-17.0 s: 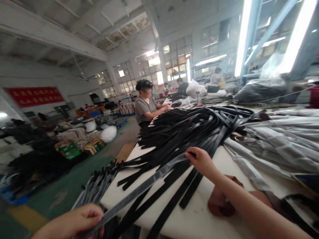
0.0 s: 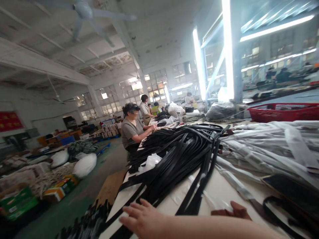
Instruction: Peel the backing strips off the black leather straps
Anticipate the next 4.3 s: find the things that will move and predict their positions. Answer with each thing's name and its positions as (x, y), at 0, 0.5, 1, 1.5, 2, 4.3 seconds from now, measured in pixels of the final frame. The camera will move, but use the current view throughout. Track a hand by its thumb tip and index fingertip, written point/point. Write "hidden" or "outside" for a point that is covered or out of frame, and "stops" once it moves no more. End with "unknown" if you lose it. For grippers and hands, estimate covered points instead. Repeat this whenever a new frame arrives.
black leather strap: (192, 193) (192, 193) (192, 193) (188, 202) (168, 214) outside
translucent plastic strip: hidden (164, 236) (167, 210) (142, 231) (148, 221) outside
right hand: outside/(118, 218) (172, 234)/(168, 222) (167, 209)/(167, 211) outside/(175, 235) (180, 210)/(178, 215) (178, 238)/(182, 238)

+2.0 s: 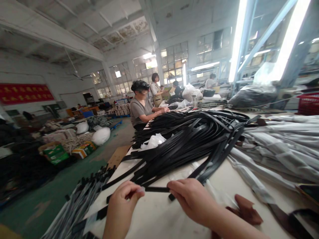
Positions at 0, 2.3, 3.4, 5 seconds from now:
black leather strap: (162, 190) (161, 213) (165, 206) (170, 200)
translucent plastic strip: (140, 194) outside (110, 238) hidden
left hand: (143, 189)/(142, 194) (156, 215)/(157, 220) (143, 215)/(148, 212) unknown
right hand: (174, 192)/(171, 196) (167, 215)/(172, 217) (177, 203)/(177, 211) (178, 193)/(183, 200)

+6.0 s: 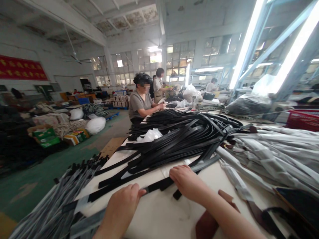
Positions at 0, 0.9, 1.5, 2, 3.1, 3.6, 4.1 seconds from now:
black leather strap: (159, 185) (159, 183) (162, 185) (162, 183) (21, 213) outside (26, 185)
translucent plastic strip: (92, 221) (98, 223) (110, 224) (153, 188) (21, 213) outside (26, 185)
left hand: (143, 189)/(140, 197) (145, 189)/(144, 196) (161, 186)/(159, 190) (155, 183)/(151, 193) outside outside (24, 187)/(19, 198)
right hand: (172, 179)/(173, 186) (168, 175)/(172, 182) (165, 182)/(165, 188) (170, 177)/(170, 179) (166, 182)/(162, 174) unknown

